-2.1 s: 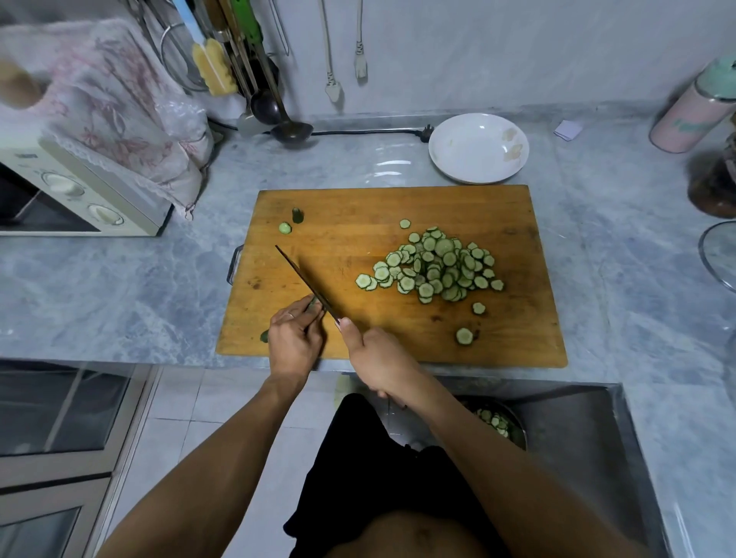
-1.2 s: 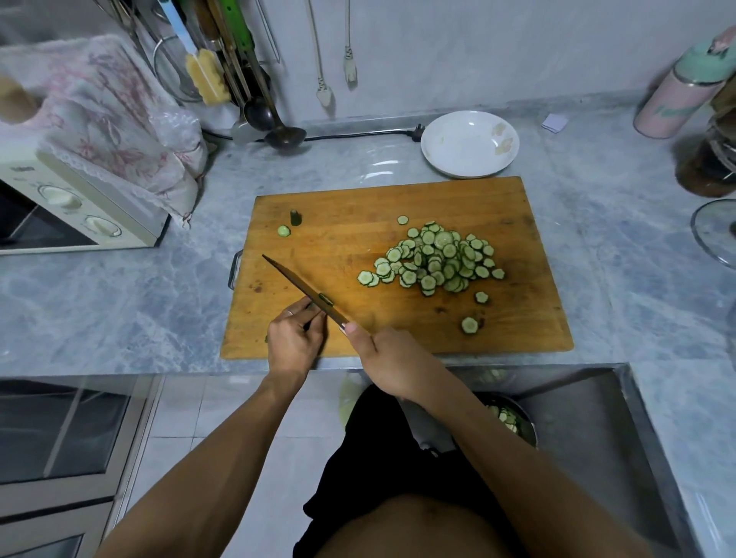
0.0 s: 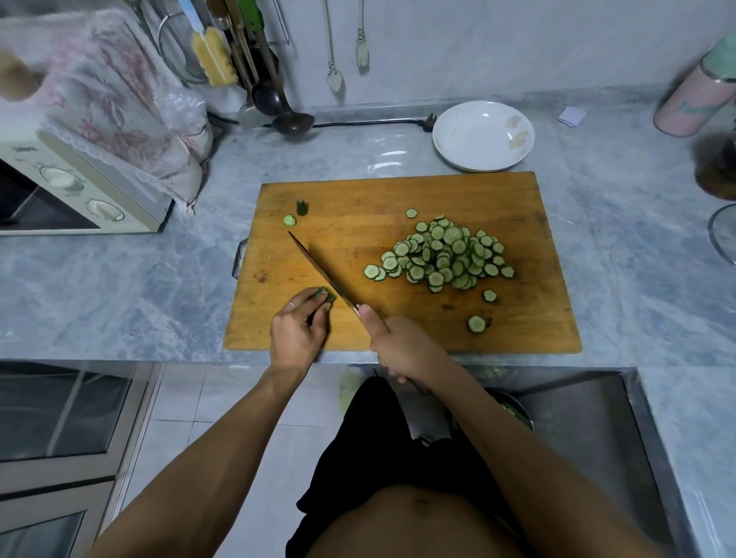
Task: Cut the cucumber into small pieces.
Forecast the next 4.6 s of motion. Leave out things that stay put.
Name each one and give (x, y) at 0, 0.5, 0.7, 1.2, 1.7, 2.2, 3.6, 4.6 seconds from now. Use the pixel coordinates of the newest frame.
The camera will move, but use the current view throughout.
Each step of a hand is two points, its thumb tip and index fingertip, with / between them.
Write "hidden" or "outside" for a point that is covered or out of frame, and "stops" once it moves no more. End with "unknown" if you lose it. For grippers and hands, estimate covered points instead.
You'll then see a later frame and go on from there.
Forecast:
cleaver with patterned blade: (329, 277) (320, 288) (321, 287) (317, 280) (345, 265) (335, 282) (345, 261) (409, 290)
left hand: (325, 307)/(325, 297) (324, 310)/(328, 300) (321, 312)/(327, 301) (322, 312)/(329, 303) (327, 313)/(328, 296) (335, 311)/(339, 298) (330, 301)/(330, 285) (406, 276)/(431, 268)
right hand: (357, 301)/(369, 352) (361, 316)/(391, 371) (360, 313)/(391, 369) (350, 307)/(374, 357) (379, 289)/(405, 339) (374, 309)/(407, 356) (382, 287)/(421, 322) (423, 320)/(456, 314)

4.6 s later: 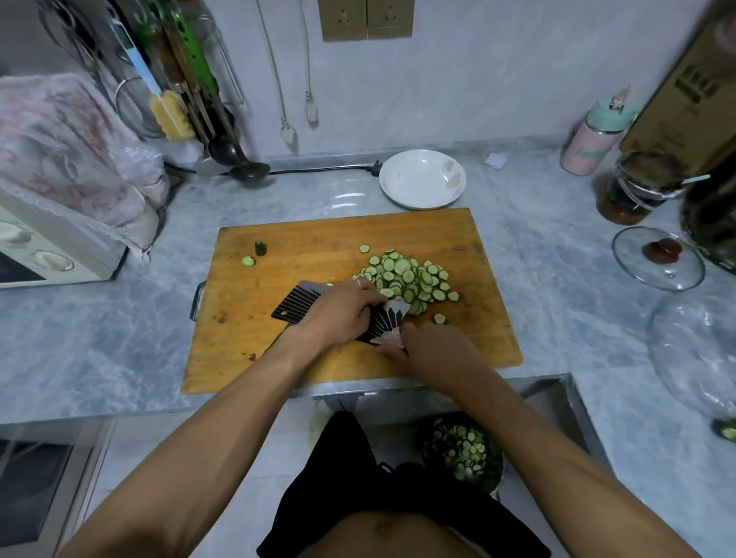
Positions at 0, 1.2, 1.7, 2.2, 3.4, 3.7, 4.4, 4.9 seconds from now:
cleaver with patterned blade: (362, 318) (283, 327) (283, 324) (279, 317) (275, 316) (273, 314) (283, 321) (284, 323)
left hand: (360, 306)/(383, 296) (294, 345)/(295, 340) (297, 341)/(298, 336) (296, 342)/(297, 336) (291, 349)/(294, 338) stops
right hand: (377, 345)/(408, 337) (327, 351)/(356, 389) (325, 349)/(351, 390) (318, 337)/(343, 378) (315, 337)/(343, 377) (311, 337)/(338, 378) (326, 344)/(356, 383) (325, 343)/(353, 387)

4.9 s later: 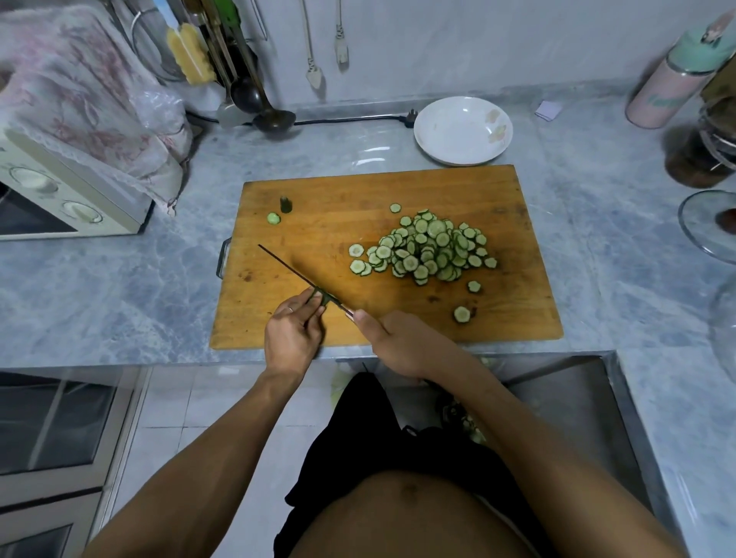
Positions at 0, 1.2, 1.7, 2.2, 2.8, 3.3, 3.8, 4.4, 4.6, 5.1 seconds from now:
cleaver with patterned blade: (312, 284) (358, 272) (380, 285) (382, 291) (329, 279) (305, 292) (307, 292) (306, 283) (306, 284) (303, 296)
left hand: (315, 315)/(318, 299) (313, 283)/(322, 270) (368, 270)/(384, 250) (366, 263)/(387, 247) (319, 313)/(313, 301) (306, 316)/(315, 302) (306, 318)/(320, 302) (308, 319)/(318, 303) (310, 315)/(315, 300) (307, 322)/(320, 308)
right hand: (354, 307)/(382, 354) (389, 309)/(421, 316) (399, 321)/(428, 316) (397, 324)/(425, 319) (369, 308)/(398, 345) (350, 319)/(373, 357) (348, 320)/(371, 363) (343, 312)/(363, 357) (343, 315)/(364, 356) (345, 327)/(373, 367)

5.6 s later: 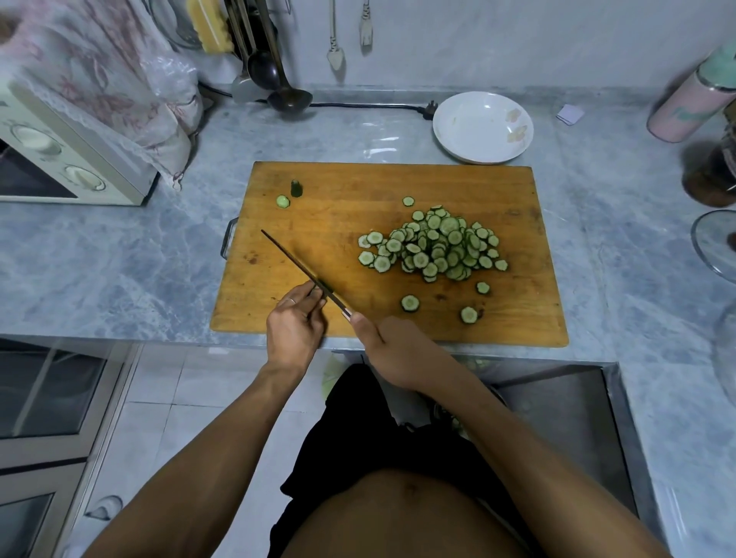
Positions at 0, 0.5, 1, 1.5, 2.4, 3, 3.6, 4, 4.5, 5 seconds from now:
cleaver with patterned blade: (312, 277) (311, 270) (367, 274) (398, 283) (499, 254) (551, 262) (509, 243) (379, 260) (319, 283) (315, 287)
left hand: (313, 307)/(322, 294) (313, 307)/(321, 291) (329, 283)/(337, 272) (386, 264)/(400, 245) (413, 284)/(423, 273) (476, 301)/(486, 289) (438, 276)/(449, 263) (328, 292)/(325, 280) (322, 298)/(320, 293) (318, 300)/(324, 299)
right hand: (351, 310)/(375, 357) (346, 301)/(369, 348) (394, 311)/(418, 320) (417, 318)/(442, 322) (530, 290)/(518, 335) (578, 307)/(560, 352) (544, 292)/(527, 337) (423, 296)/(430, 344) (365, 310)/(387, 357) (358, 319)/(380, 365)

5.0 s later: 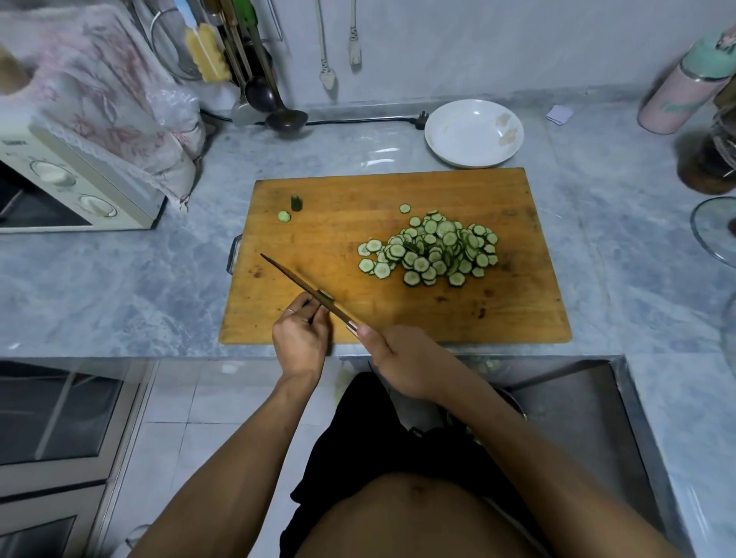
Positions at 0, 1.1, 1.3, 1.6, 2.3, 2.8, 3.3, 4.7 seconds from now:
cleaver with patterned blade: (315, 295) (302, 281) (303, 284) (309, 291) (304, 292) (297, 284) (299, 293) (303, 293)
right hand: (358, 323)/(382, 367) (343, 309)/(370, 347) (343, 312)/(370, 351) (350, 324)/(383, 361) (346, 321)/(376, 359) (338, 311)/(364, 349) (344, 323)/(375, 360) (347, 322)/(380, 358)

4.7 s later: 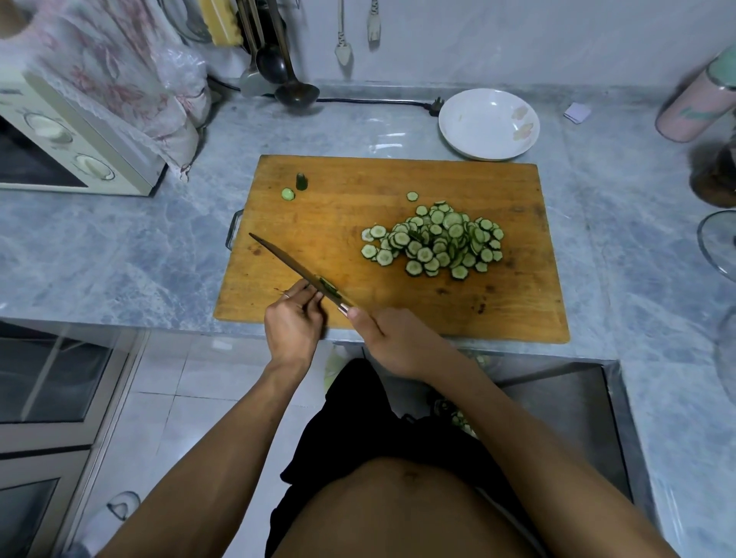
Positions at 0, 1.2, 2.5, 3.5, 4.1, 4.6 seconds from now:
cleaver with patterned blade: (305, 274) (291, 262) (290, 273) (294, 274) (288, 271) (289, 260)
right hand: (348, 307)/(378, 346) (330, 295)/(353, 339) (335, 306)/(360, 342) (339, 304)/(367, 341) (331, 305)/(358, 343) (329, 289)/(358, 328)

